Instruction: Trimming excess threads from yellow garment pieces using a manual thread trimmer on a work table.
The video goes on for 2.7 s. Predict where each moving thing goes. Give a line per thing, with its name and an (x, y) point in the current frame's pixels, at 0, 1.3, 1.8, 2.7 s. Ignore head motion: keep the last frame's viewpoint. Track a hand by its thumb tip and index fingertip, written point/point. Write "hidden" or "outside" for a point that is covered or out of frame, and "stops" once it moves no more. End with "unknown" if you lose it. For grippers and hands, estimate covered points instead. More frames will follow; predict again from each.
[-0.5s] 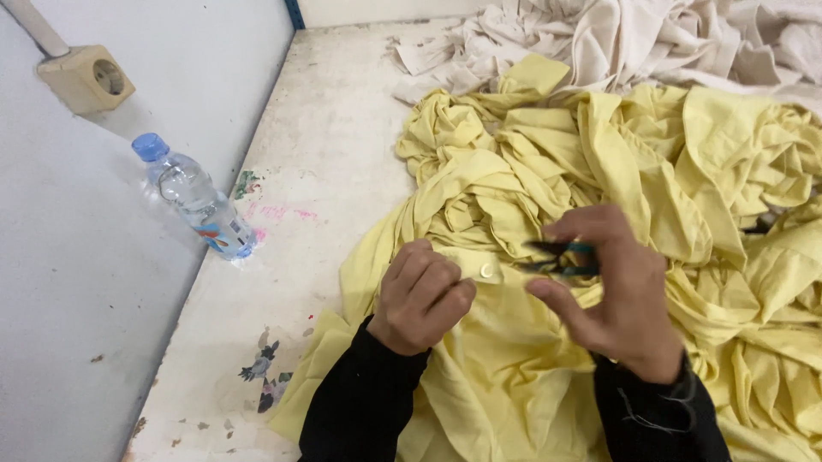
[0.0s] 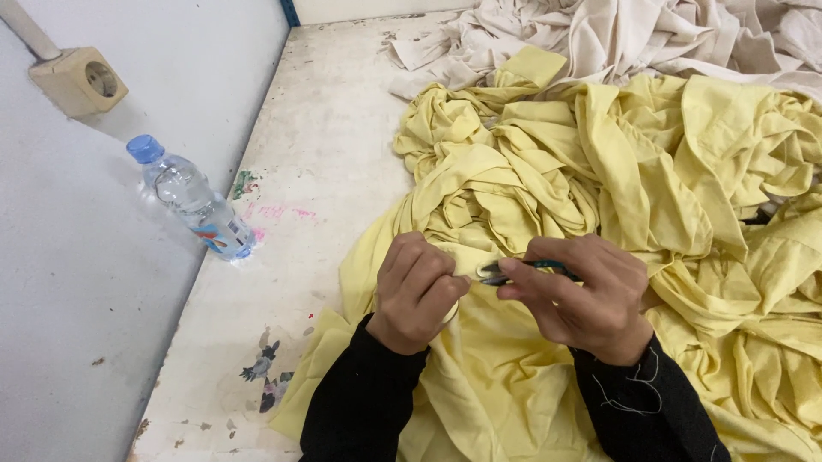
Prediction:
teal and black thread snips: (527, 271) (564, 263) (533, 286) (582, 246)
yellow garment with a button: (495, 346) (500, 353) (487, 341) (480, 322)
left hand: (463, 259)/(457, 286) (525, 268)/(503, 222) (442, 230)/(439, 260) (447, 268)/(413, 209)
right hand: (500, 286)/(504, 263) (533, 261)/(518, 260) (489, 301)/(507, 294) (556, 213)/(542, 208)

